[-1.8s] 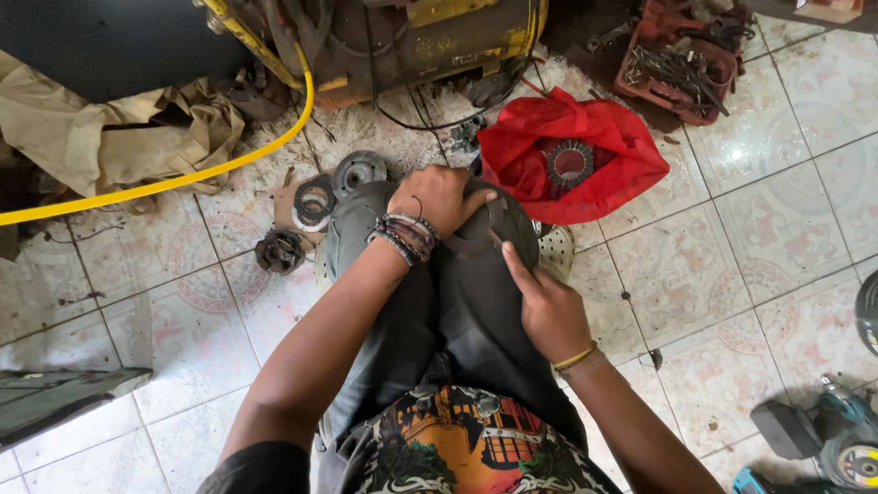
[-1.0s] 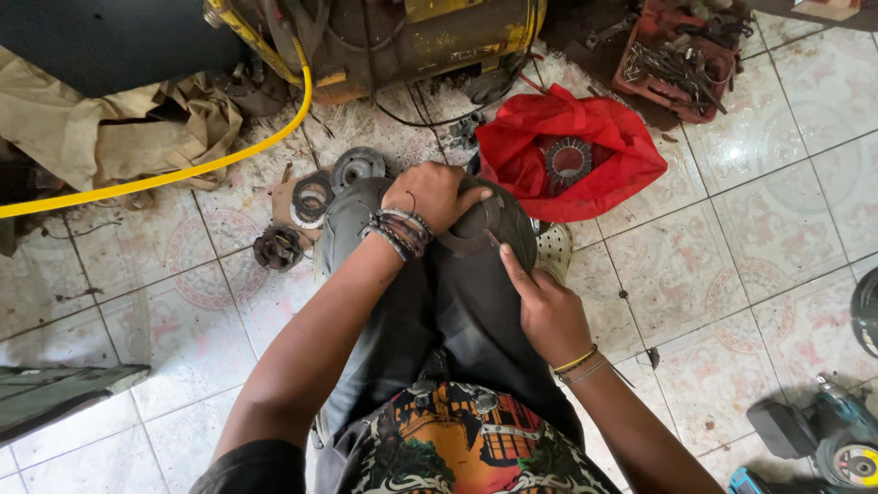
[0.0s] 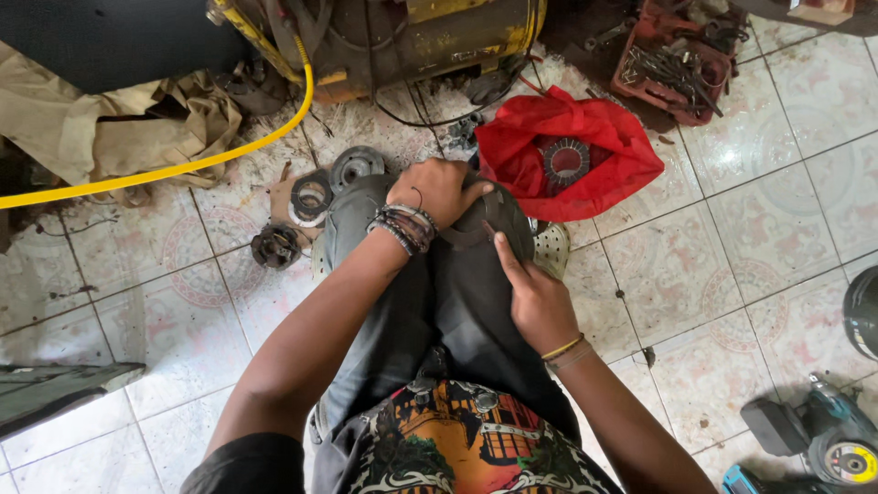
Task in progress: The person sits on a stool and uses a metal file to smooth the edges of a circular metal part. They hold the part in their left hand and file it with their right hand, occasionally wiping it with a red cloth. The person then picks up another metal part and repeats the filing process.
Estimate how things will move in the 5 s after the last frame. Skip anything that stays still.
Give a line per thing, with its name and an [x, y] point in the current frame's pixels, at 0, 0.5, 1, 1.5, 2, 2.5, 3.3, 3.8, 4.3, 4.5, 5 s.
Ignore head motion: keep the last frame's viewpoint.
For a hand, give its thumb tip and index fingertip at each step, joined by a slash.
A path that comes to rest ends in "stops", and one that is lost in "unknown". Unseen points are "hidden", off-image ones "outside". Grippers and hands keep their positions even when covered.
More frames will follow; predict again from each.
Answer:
flat metal clutch ring: [468, 214] [465, 224] [467, 220] [463, 218] [469, 222] [472, 219] [443, 176] [426, 170] [386, 145] [392, 143] [395, 145]
thin metal file blade: [491, 231] [492, 243] [491, 236] [486, 231] [494, 240] [539, 249] [546, 234] [547, 255] [568, 232] [572, 190] [590, 145]
left hand: [486, 192]/[457, 191] [484, 193]/[453, 195] [485, 194]/[455, 194] [484, 192]/[455, 189] [485, 194]/[455, 191] [489, 189]/[458, 193] [457, 180]/[425, 185] [428, 159]/[403, 171] [348, 123]/[361, 149] [349, 119]/[364, 146] [362, 122]/[372, 147]
right hand: [519, 283]/[496, 242] [523, 285]/[497, 246] [519, 283]/[493, 241] [517, 279]/[493, 238] [519, 283]/[495, 242] [547, 280]/[551, 237] [554, 241]/[542, 241] [537, 253]/[529, 253] [530, 231]/[525, 226] [518, 196]/[517, 192] [496, 175]/[498, 171]

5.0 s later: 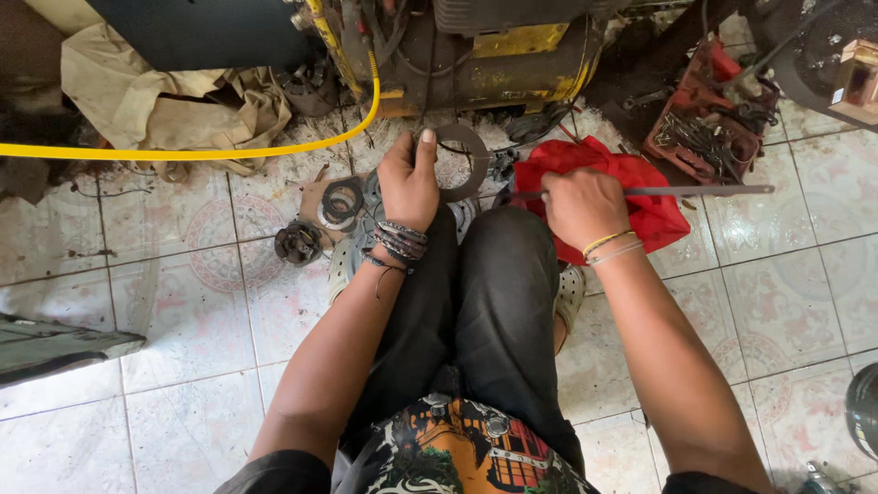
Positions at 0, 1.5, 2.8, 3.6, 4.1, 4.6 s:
flat metal clutch ring: [451, 162] [516, 255] stops
thin metal file blade: [637, 192] [538, 291] [534, 290] [534, 287] [531, 284] [529, 279]
left hand: [426, 136]/[428, 160] [544, 238]/[521, 225] stops
right hand: [540, 206]/[541, 203] [563, 349]/[544, 302] [557, 346]/[536, 299] [554, 345]/[536, 296] [550, 340]/[534, 290] [548, 337]/[532, 287]

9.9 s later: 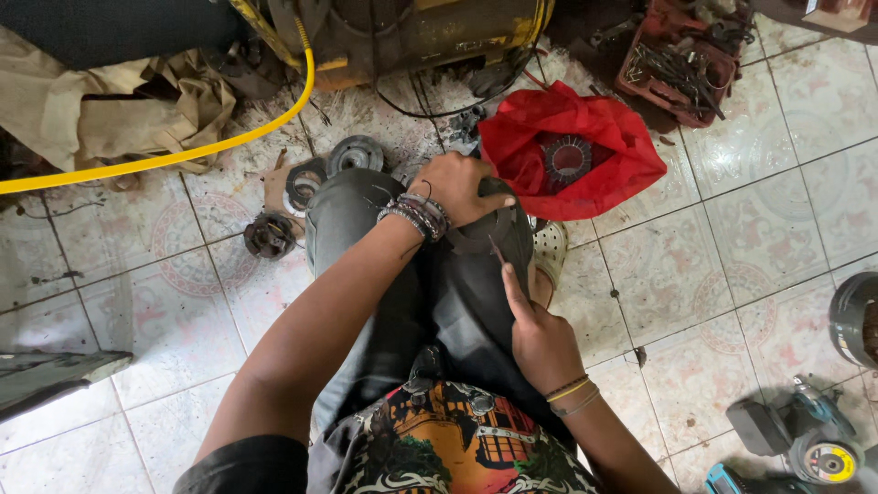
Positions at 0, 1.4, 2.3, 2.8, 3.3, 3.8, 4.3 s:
right hand: [523, 313]/[501, 260] [525, 322]/[505, 269] [519, 307]/[496, 252] [518, 299]/[495, 241] [526, 313]/[504, 259] [524, 310]/[503, 258] [519, 302]/[497, 245]

